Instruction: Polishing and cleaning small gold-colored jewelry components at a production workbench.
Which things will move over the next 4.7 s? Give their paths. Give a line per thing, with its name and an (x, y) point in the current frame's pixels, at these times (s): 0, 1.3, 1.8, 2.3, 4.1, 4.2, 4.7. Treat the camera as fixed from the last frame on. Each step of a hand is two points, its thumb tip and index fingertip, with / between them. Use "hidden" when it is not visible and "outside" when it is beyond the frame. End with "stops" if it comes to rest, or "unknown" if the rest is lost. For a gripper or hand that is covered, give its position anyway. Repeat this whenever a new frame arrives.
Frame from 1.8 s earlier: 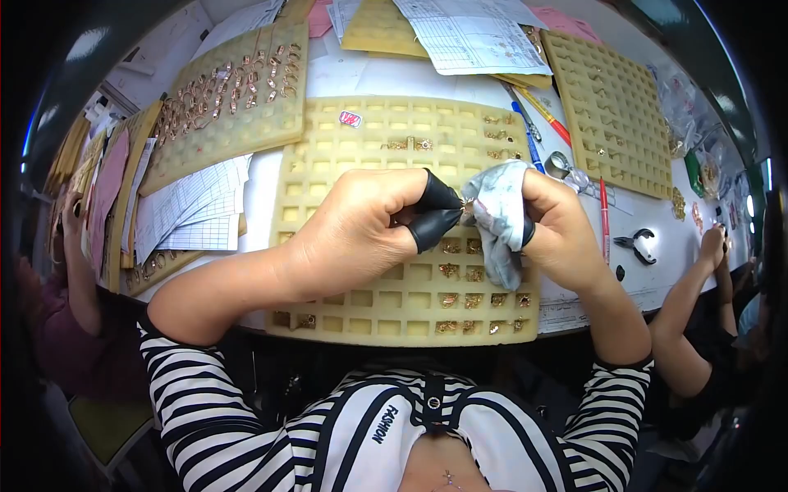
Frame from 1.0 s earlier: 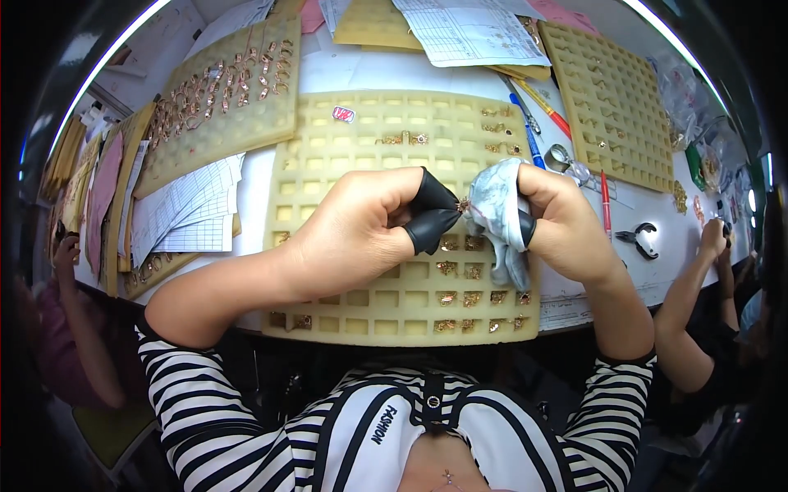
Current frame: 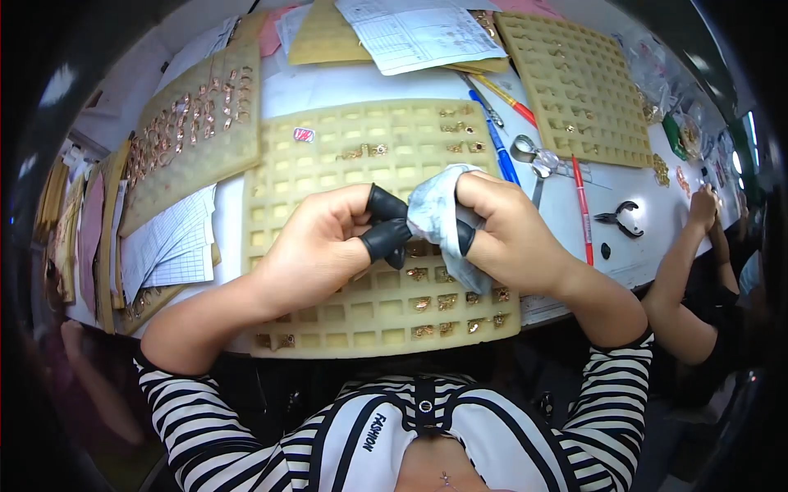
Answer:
white polishing glove cloth: (441, 218) hidden hidden (433, 196) (443, 142) (443, 143) (428, 199)
dark-handled pliers: (619, 218) (614, 212) (624, 219) (238, 297) hidden hidden hidden
gold chain bracelet: hidden hidden hidden hidden (331, 179) (339, 179) (370, 179)
left hand: (400, 235)/(411, 227) (593, 210)/(601, 196) (624, 217)/(624, 208) (270, 328)/(259, 272) (299, 141)/(346, 141) (309, 136)/(360, 143) (344, 140)/(402, 149)
right hand: (446, 225)/(434, 212) (458, 204)/(443, 166) (525, 119)/(526, 98) (444, 192)/(416, 185) (470, 154)/(442, 138) (453, 168)/(428, 149) (422, 255)/(393, 231)

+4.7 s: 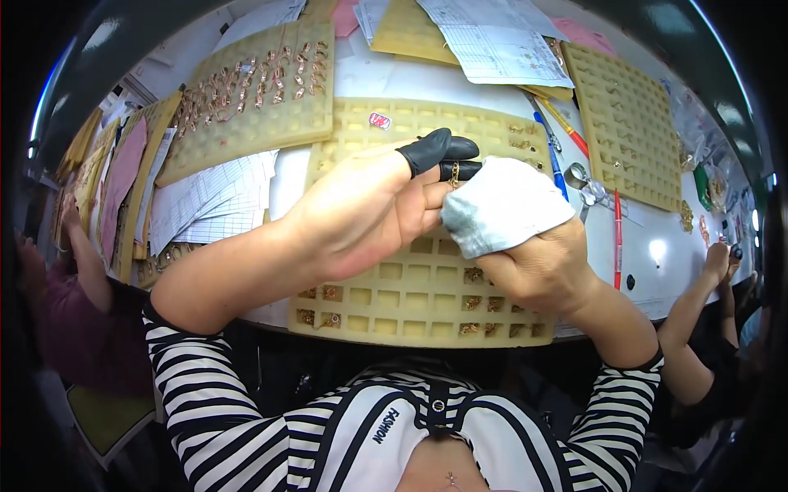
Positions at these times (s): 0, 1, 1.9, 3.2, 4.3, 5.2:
gold chain bracelet: (454, 176) hidden hidden (481, 207) stops
left hand: (441, 134)/(484, 155) (469, 232)/(471, 232) (459, 224)/(466, 235) (466, 221)/(473, 209) (462, 218)/(471, 218) (457, 221)/(470, 212)
right hand: (485, 256)/(467, 228) (496, 218)/(486, 211) (508, 229)/(496, 205) (499, 211)/(483, 201) (500, 210)/(486, 197) (499, 217)/(486, 208)

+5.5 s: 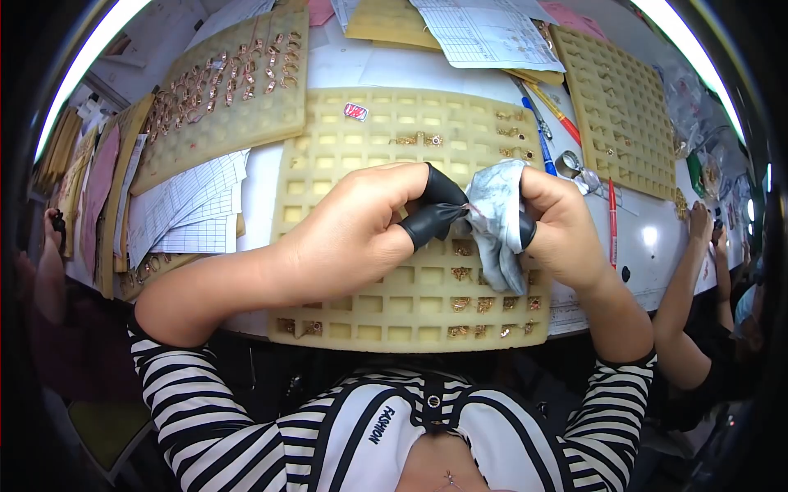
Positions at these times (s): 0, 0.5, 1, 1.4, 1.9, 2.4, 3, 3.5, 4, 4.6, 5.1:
white polishing glove cloth: (496, 216) (506, 220) (499, 226) (508, 221) (561, 162) (562, 110) (572, 98) (586, 124) stops
red marker pen: (612, 223) (612, 223) (612, 223) (612, 223) (612, 223) (612, 223) (612, 223) (612, 219) (582, 272) (533, 289) (549, 281)
gold chain bracelet: (467, 207) (468, 208) (469, 209) (470, 207) (469, 205) (469, 206) (431, 212) (447, 215) (447, 222) stops
left hand: (437, 222)/(452, 208) (426, 222)/(435, 206) (442, 223)/(450, 205) (439, 227)/(449, 212) (444, 224)/(453, 210) (446, 222)/(456, 209) (411, 224)/(420, 219) (429, 230)/(438, 221) (428, 237)/(437, 228) stops
right hand: (488, 214)/(474, 204) (499, 206)/(491, 206) (489, 221)/(474, 217) (499, 209)/(487, 207) (570, 140)/(550, 128) (581, 131)/(567, 109) (609, 147)/(595, 130) (622, 229)/(626, 218) (558, 260)/(561, 197) (479, 267)/(484, 240) (501, 252)/(502, 232)

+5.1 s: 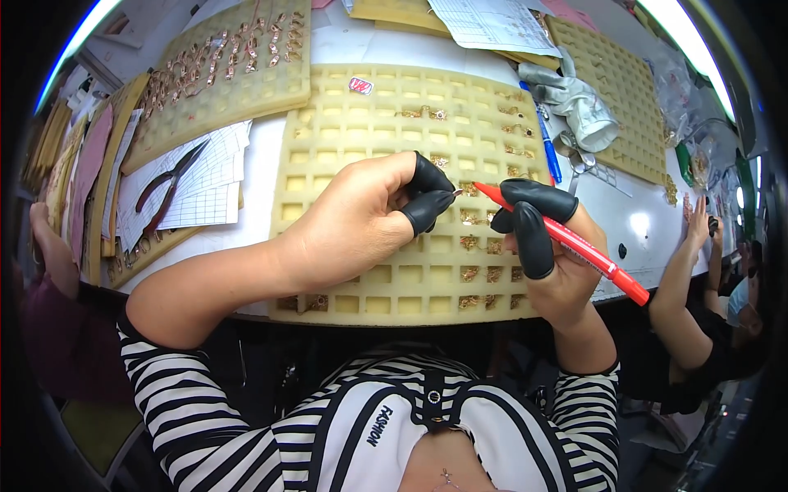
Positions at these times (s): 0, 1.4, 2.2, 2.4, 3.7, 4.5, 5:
red marker pen: (564, 240) (513, 197) (597, 148) (598, 150) (580, 183) (613, 203) (605, 210)
gold chain bracelet: (458, 192) (480, 182) (466, 145) (486, 150) hidden hidden hidden
gold chain bracelet: hidden hidden (318, 243) (318, 243) (328, 240) (352, 193) (459, 148)
left hand: (437, 208)/(444, 200) (443, 196)/(458, 173) (437, 118)/(449, 113) (452, 127)/(471, 124) (284, 245)/(296, 235) (349, 180)/(355, 176) (448, 158)/(462, 149)
right hand: (511, 218)/(512, 198) (452, 220)/(448, 139) (527, 121)/(517, 83) (529, 125)/(520, 90) (547, 127)/(527, 97) (624, 201)/(623, 175) (595, 95)/(583, 96)

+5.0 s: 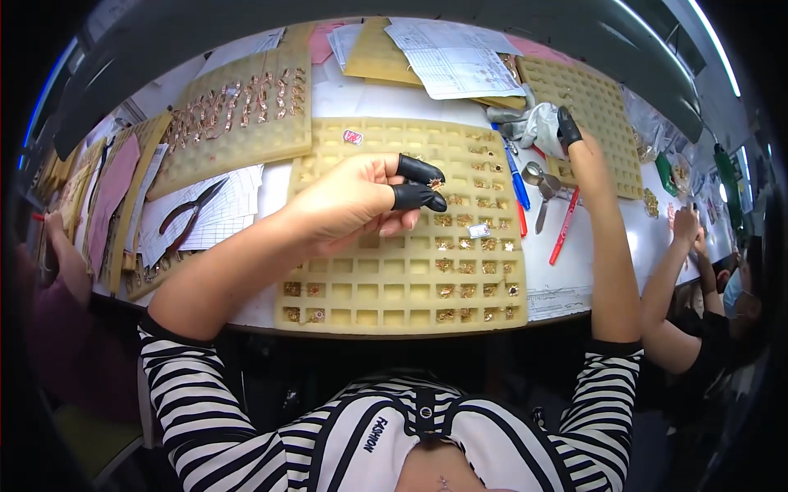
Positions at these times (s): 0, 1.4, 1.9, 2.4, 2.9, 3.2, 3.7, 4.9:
white polishing glove cloth: (539, 127) (462, 197) (489, 184) (458, 211) (474, 196) (462, 209) (483, 185) (476, 194)
gold chain bracelet: (435, 184) (446, 209) (447, 194) (448, 199) (448, 205) (447, 210) (454, 213) (446, 209)
left hand: (425, 194)/(438, 186) (429, 223)/(436, 198) (435, 212)/(447, 213) (407, 237)/(425, 241) (434, 221)/(444, 227) (429, 226)/(443, 230) (432, 222)/(442, 217) (431, 221)/(433, 239)
right hand: (563, 125)/(554, 127) (474, 206)/(462, 191) (502, 174)/(486, 155) (461, 214)/(459, 207) (485, 190)/(472, 186) (465, 217)/(455, 206) (503, 196)/(492, 184) (497, 200)/(486, 187)

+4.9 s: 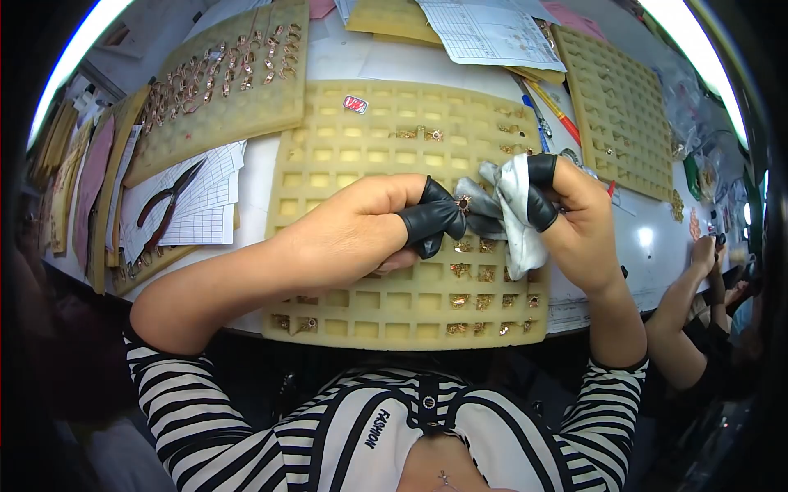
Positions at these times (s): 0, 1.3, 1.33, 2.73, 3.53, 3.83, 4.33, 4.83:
white polishing glove cloth: (513, 212) (478, 231) (478, 232) (491, 177) (486, 208) (488, 216) (495, 216) (505, 213)
gold chain bracelet: (463, 203) hidden hidden (436, 157) hidden hidden (476, 207) (474, 204)
left hand: (444, 219)/(446, 238) (444, 226)/(448, 244) (444, 224)/(447, 243) (414, 104)/(454, 119) (457, 219)/(470, 213) (458, 223)/(458, 231) (455, 217)/(456, 233) (454, 213)/(461, 224)
right hand: (524, 196)/(513, 180) (481, 225)/(479, 208) (483, 222)/(481, 206) (494, 252)/(496, 243) (483, 209)/(489, 192) (484, 209)/(481, 195) (494, 204)/(487, 202) (504, 197)/(498, 187)

